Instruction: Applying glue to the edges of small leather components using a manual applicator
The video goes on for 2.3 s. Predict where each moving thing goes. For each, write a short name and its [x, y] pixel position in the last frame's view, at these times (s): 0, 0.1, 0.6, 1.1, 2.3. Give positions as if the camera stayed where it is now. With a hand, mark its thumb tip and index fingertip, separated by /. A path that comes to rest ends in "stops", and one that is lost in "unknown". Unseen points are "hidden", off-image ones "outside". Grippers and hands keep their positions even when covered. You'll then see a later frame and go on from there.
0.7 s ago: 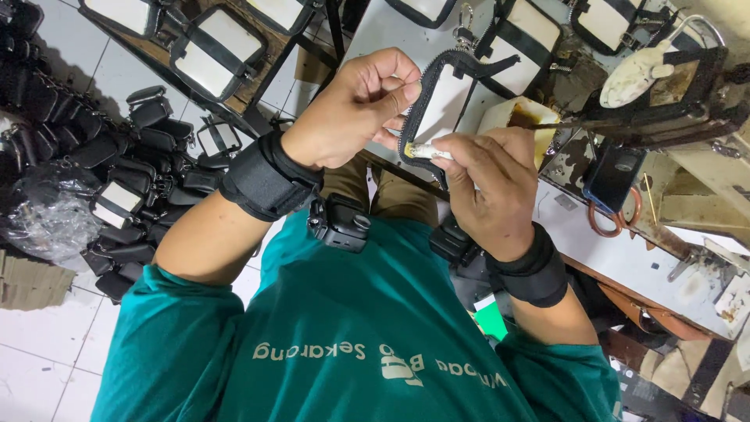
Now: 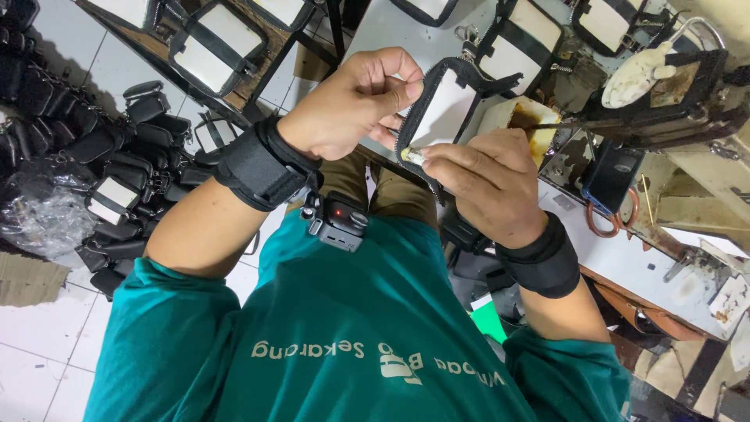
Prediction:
white pouch panel with black zipper edging: [444, 113] [443, 113] [434, 108] [431, 109] [434, 127]
small white glue applicator: [417, 157] [420, 160] [436, 169] [436, 171] [438, 140]
left hand: [424, 87]/[419, 99] [425, 88]/[421, 97] [414, 80]/[410, 89] [413, 78]/[410, 86] [423, 97]/[420, 105]
right hand: [438, 159]/[426, 167] [444, 159]/[429, 173] [449, 178]/[442, 184] [450, 179]/[440, 184] [431, 158]/[434, 159]

